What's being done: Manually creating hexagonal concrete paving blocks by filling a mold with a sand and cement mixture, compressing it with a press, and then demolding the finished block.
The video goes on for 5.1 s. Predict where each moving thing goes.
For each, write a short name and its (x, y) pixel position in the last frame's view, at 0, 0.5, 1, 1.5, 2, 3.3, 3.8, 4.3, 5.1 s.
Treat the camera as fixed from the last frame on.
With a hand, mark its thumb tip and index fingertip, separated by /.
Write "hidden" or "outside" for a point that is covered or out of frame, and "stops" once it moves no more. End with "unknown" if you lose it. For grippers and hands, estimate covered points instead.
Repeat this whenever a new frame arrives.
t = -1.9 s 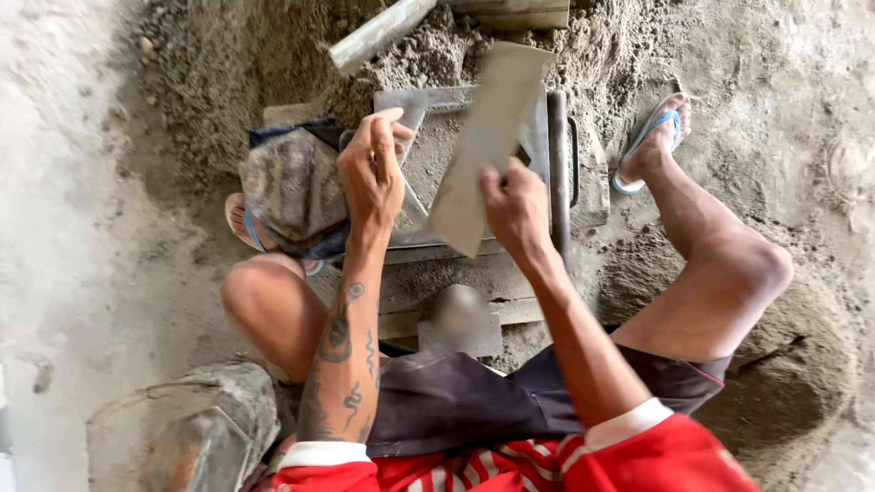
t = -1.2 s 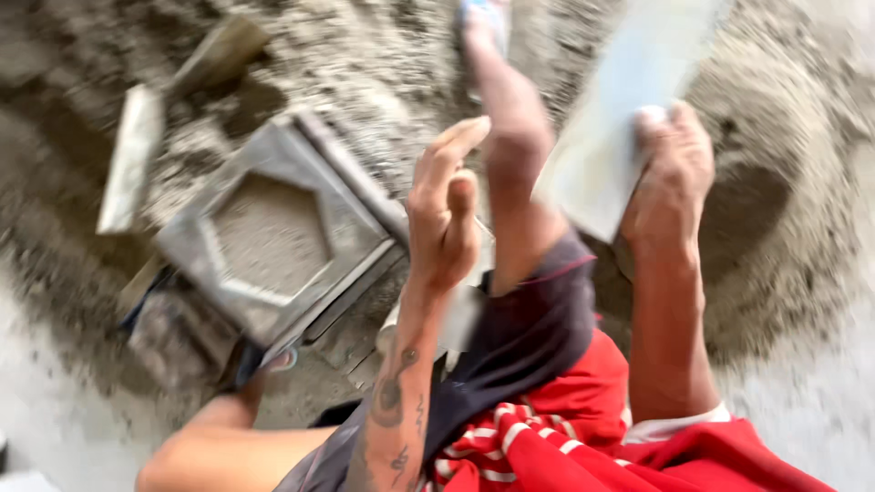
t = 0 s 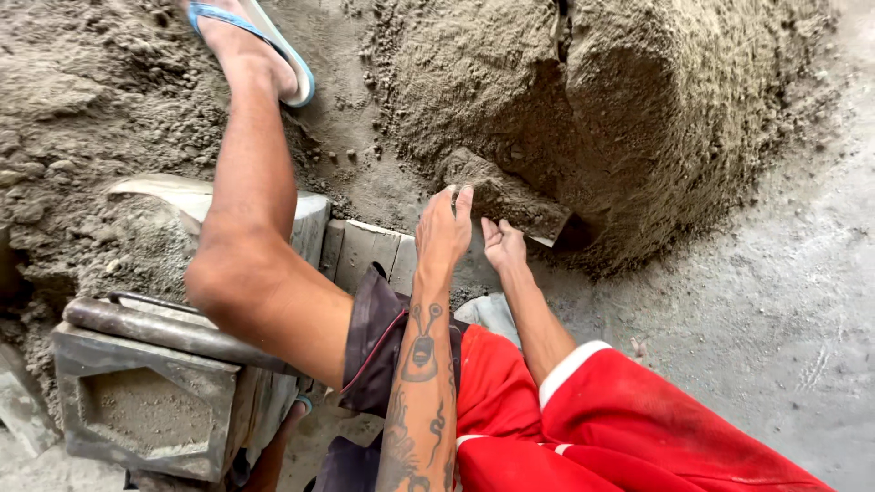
flat metal scraper plate: (509, 208) (536, 147) (204, 225) (86, 452) outside (42, 414) (116, 453) (90, 429) outside
left hand: (467, 186)/(453, 189) (402, 180)/(398, 147) outside (94, 471)/(63, 454) (93, 463)/(89, 440) (83, 477)/(104, 463) outside outside outside
right hand: (503, 217)/(497, 216) (531, 158)/(532, 152) (265, 220)/(277, 221) (131, 445)/(108, 435) (59, 416)/(81, 392) (110, 405)/(129, 388) (139, 461)/(172, 427) (107, 415)/(169, 387) (52, 450)/(67, 442)

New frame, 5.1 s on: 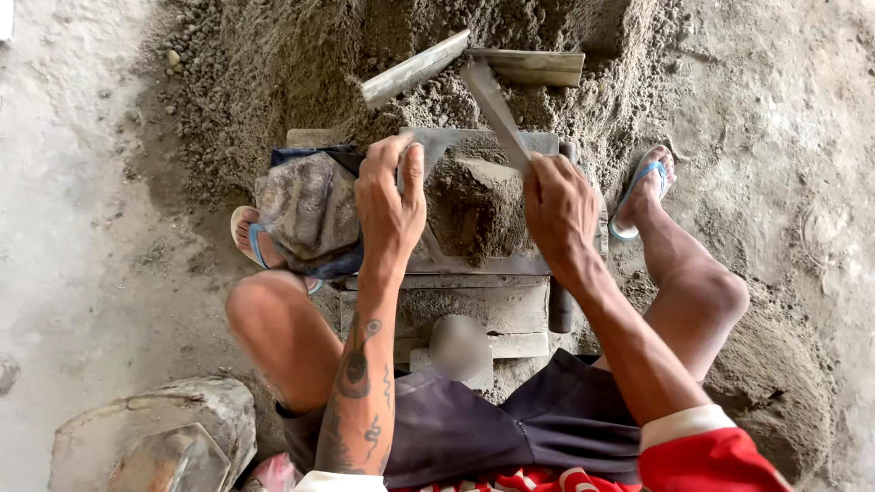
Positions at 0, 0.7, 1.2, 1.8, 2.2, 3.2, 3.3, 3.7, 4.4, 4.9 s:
flat metal scraper plate: (498, 116) (586, 212) (551, 210) (521, 183) (767, 366) (768, 395) (718, 406) stops
left hand: (417, 149)/(415, 137) (450, 180)/(445, 139) (460, 177)/(445, 141) (552, 179)/(533, 131) (863, 363)/(866, 307) (792, 451)/(805, 423) (794, 381)/(754, 353) (739, 250)/(697, 173) (379, 143)/(378, 102) (404, 156)/(399, 137)
right hand: (525, 178)/(518, 183) (591, 218)/(596, 238) (564, 212)/(560, 228) (545, 228)/(533, 227) (807, 395)/(779, 406) (832, 437)/(773, 390) outside outside/(808, 242) (610, 244)/(583, 228) (441, 237)/(445, 226)

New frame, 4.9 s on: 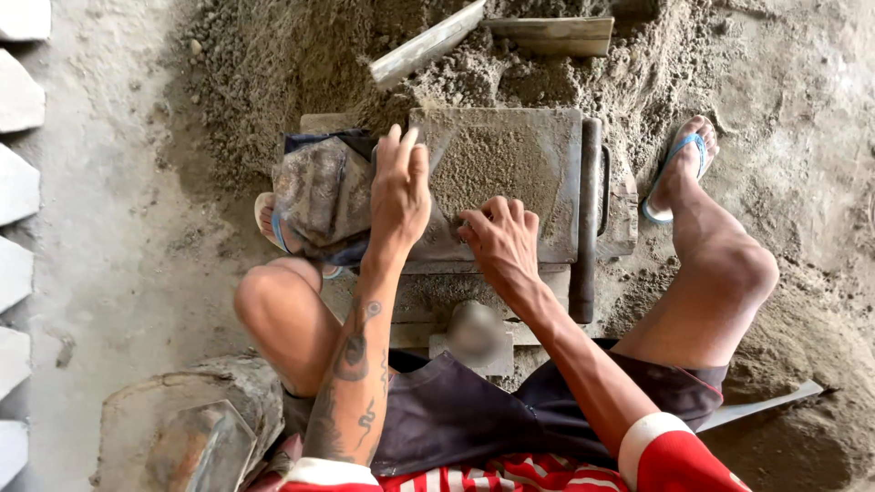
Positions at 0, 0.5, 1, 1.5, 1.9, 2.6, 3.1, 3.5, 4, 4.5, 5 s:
hexagonal press lid with handle: (324, 191) (324, 191) (324, 191) (324, 191) (324, 191) (324, 191) (324, 191) (324, 191) (324, 191) (316, 184) (320, 151)
left hand: (417, 147)/(414, 125) (412, 152)/(406, 138) (469, 220)/(413, 158) (463, 198)/(410, 142) (471, 188)/(433, 121) (482, 164)/(444, 89) (486, 170)/(453, 104) (458, 165)/(433, 115) (434, 155)/(412, 115) (345, 207)/(308, 193) (329, 179)/(295, 146)
right hand: (460, 228)/(465, 216) (473, 205)/(475, 207) (550, 211)/(563, 181) (558, 214)/(583, 185) (539, 178)/(580, 146) (570, 170)/(581, 134) (572, 174)/(585, 132) (544, 160)/(558, 110) (484, 124)/(459, 102) (346, 164)/(320, 158) (361, 168)/(343, 122)

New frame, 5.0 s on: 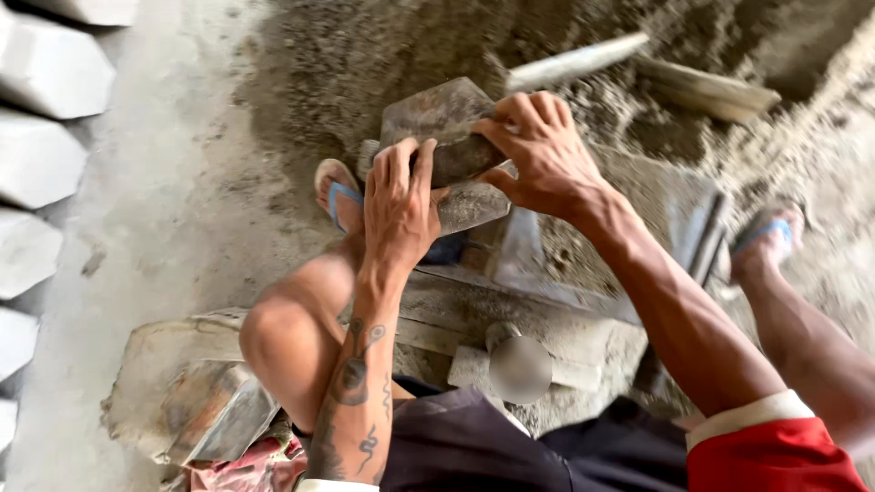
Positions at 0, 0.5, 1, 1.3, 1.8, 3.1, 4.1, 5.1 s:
hexagonal press lid with handle: (451, 156) (626, 241) (624, 239) (617, 239) (604, 240) stops
thick metal rod: (697, 273) (697, 273) (697, 273) (697, 273) (703, 292) (825, 244) (659, 319) (670, 324)
left hand: (449, 187)/(431, 146) (585, 241)/(610, 214) (585, 241)/(613, 217) (584, 249)/(607, 218) (578, 224)/(555, 173) (553, 223)/(518, 148) (557, 217)/(496, 156) (557, 206)/(492, 153)
right hand: (482, 183)/(483, 132) (631, 267)/(661, 225) (630, 269)/(656, 232) (624, 271)/(650, 231) (672, 286)/(693, 285) (702, 330)/(644, 358) (654, 324)/(624, 373) (666, 327)/(628, 368)

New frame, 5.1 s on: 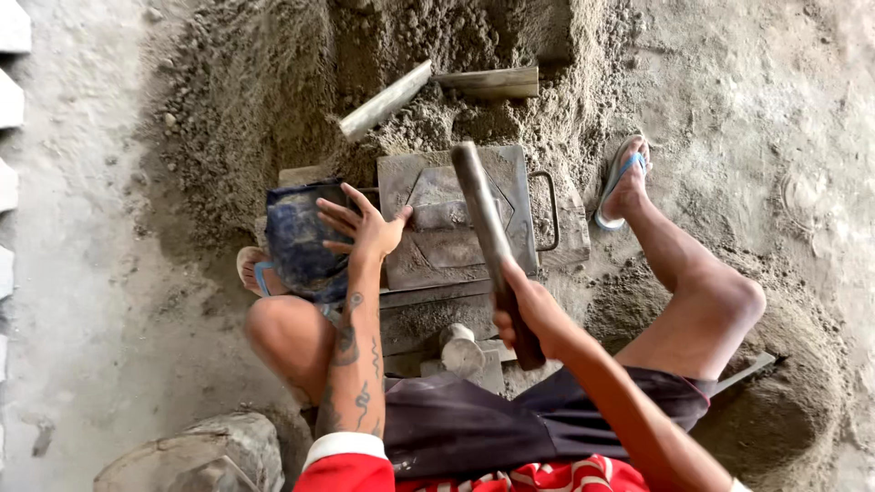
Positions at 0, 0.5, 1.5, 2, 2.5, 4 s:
thick metal rod: (496, 253) (492, 224) (504, 262) (479, 246) (499, 257) (575, 215)
left hand: (408, 205)/(342, 185) (406, 197)/(340, 182) (408, 208)/(345, 185) (408, 211)/(348, 189) (406, 210)/(347, 192) (344, 231)/(356, 248)
right hand: (501, 257)/(494, 301) (497, 229)/(487, 271) (503, 255)/(496, 303) (477, 268)/(478, 311) (506, 256)/(498, 303) (526, 179)/(526, 196)

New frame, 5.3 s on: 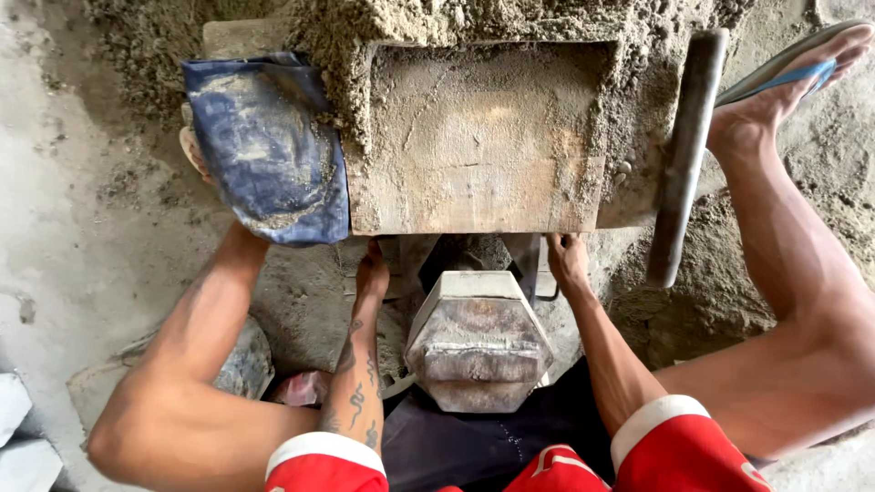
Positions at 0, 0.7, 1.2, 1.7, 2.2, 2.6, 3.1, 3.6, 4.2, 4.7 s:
hexagonal press lid with handle: (480, 358) (479, 352) (480, 355) (447, 366) (245, 149) (251, 144) (251, 144) (251, 144) hidden hidden
square steel mold with hexagonal cavity: (476, 260) (458, 248) (458, 248) (458, 248) (458, 248) (458, 248) (458, 248) (458, 248) hidden hidden
fresh hexagonal concrete block: (479, 287) (479, 287) (479, 287) (479, 287) (479, 287) (479, 287) (475, 279) (472, 317) hidden hidden
left hand: (374, 238)/(384, 260) (485, 387)/(477, 341) (477, 382)/(473, 348) (442, 392)/(437, 347) (271, 151)/(223, 125) (271, 230)/(251, 210) (369, 238)/(393, 236) (397, 270)/(416, 262) unknown
right hand: (546, 233)/(548, 248) (495, 368)/(490, 325) (490, 372)/(485, 337) (461, 378)/(449, 339) (289, 125)/(240, 114) (388, 185)/(370, 162) (585, 245)/(550, 239) (551, 270)/(502, 276) unknown

